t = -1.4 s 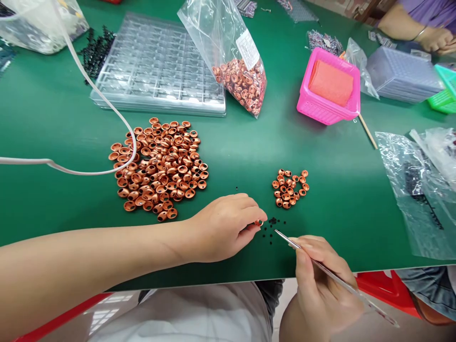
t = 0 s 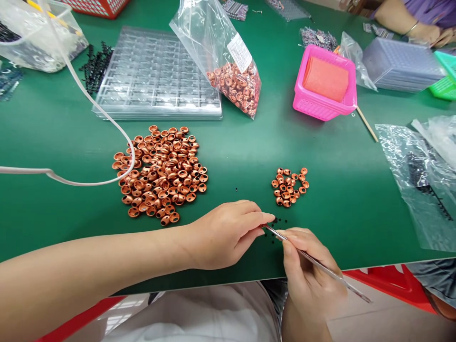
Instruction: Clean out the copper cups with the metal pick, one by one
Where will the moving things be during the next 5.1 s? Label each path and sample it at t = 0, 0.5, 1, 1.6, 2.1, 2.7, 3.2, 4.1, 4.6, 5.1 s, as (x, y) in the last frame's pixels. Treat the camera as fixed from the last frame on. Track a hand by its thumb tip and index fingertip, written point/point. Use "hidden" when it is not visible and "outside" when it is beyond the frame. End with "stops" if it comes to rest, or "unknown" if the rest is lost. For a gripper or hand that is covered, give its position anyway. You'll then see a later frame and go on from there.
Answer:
metal pick: (318, 263) (318, 267) (313, 273) (310, 278) (311, 275) (313, 274) (320, 273) (329, 263) (351, 276) (350, 275)
copper cup: (264, 226) (260, 224) (260, 223) (261, 222) (262, 221) (261, 223) (261, 229) (279, 211) (287, 203) (287, 205)
left hand: (260, 229)/(278, 220) (262, 232)/(265, 225) (262, 230)/(267, 224) (262, 226)/(267, 222) (260, 227)/(265, 223) (259, 227)/(266, 223) (258, 229)/(266, 232) unknown
right hand: (287, 245)/(290, 242) (286, 247)/(289, 244) (279, 249)/(283, 245) (278, 250)/(281, 246) (280, 250)/(284, 244) (280, 248)/(283, 244) (287, 253)/(291, 250) (300, 248)/(305, 247) (324, 256)/(333, 258) (324, 256)/(331, 258)

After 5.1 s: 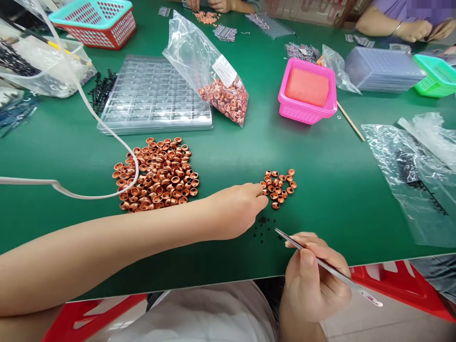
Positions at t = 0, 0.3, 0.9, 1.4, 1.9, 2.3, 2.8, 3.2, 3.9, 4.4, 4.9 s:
metal pick: (328, 267) (327, 252) (322, 247) (319, 248) (324, 262) (310, 258) (313, 258) (312, 257) (316, 270) (296, 265) (292, 269)
left hand: (255, 211)/(259, 213) (251, 215)/(249, 219) (235, 217)/(244, 224) (235, 218)/(243, 226) (242, 221)/(247, 214) (238, 218)/(247, 217) (238, 222)/(247, 216) (242, 221)/(246, 217) (242, 226)/(248, 228) stops
right hand: (305, 251)/(310, 252) (297, 239)/(300, 235) (295, 233)/(297, 230) (293, 235)/(294, 231) (292, 241)/(295, 239) (284, 240)/(282, 237) (285, 241)/(286, 238) (284, 241)/(284, 239) (284, 248)/(287, 245) (270, 246)/(268, 240) (266, 246)/(264, 240)

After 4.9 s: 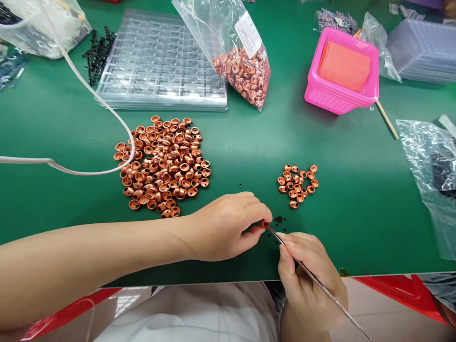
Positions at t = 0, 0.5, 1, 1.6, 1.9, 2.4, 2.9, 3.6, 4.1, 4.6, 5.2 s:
metal pick: (319, 283) (312, 284) (314, 282) (327, 281) (330, 282) (329, 281) (325, 280) (327, 281) (327, 279) (326, 283) (324, 284)

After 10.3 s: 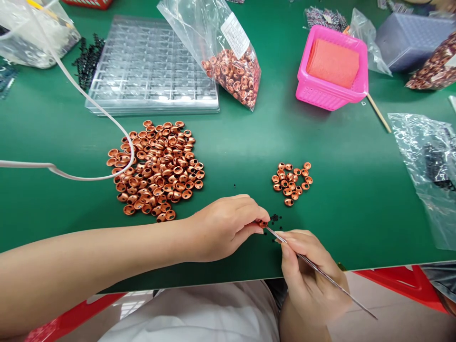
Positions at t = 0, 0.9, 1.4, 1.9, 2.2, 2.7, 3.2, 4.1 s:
metal pick: (321, 273) (315, 279) (312, 279) (316, 278) (315, 278) (314, 275) (318, 279) (316, 284)
right hand: (287, 248)/(290, 244) (281, 248)/(282, 245) (278, 248)/(279, 246) (281, 248)/(284, 245) (279, 249)/(282, 246) (280, 248)/(280, 246) (282, 248)/(285, 246) (279, 250)/(281, 247)

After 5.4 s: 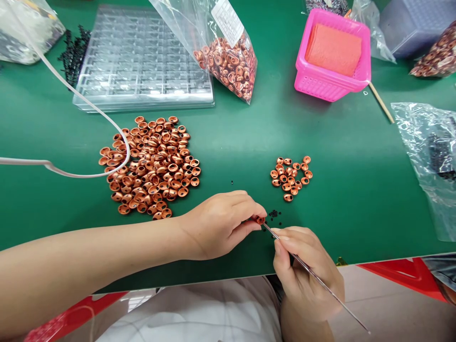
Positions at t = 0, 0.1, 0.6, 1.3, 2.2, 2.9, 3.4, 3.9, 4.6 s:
metal pick: (316, 278) (316, 277) (317, 276) (317, 268) (321, 274) (331, 266) (330, 266) (329, 267) (333, 267)
copper cup: (261, 219) (261, 219) (260, 220) (259, 221) (257, 227) (268, 195) (274, 177) (276, 190) (276, 190)
copper cup: hidden hidden hidden hidden hidden hidden (208, 224) (227, 219) (251, 212)
left hand: (257, 222)/(267, 221) (258, 222)/(267, 222) (258, 223)/(265, 222) (257, 222)/(265, 225) (253, 225)/(263, 232) (226, 217)/(222, 225) (268, 182)/(272, 179) (261, 207)/(261, 207) (253, 220)/(256, 210)
right hand: (279, 246)/(282, 243) (279, 245)/(281, 243) (279, 244)/(282, 242) (281, 243)/(283, 240) (284, 249)/(285, 249) (296, 247)/(305, 247) (294, 248)/(305, 248) (293, 249)/(304, 248) (298, 247)/(304, 246)

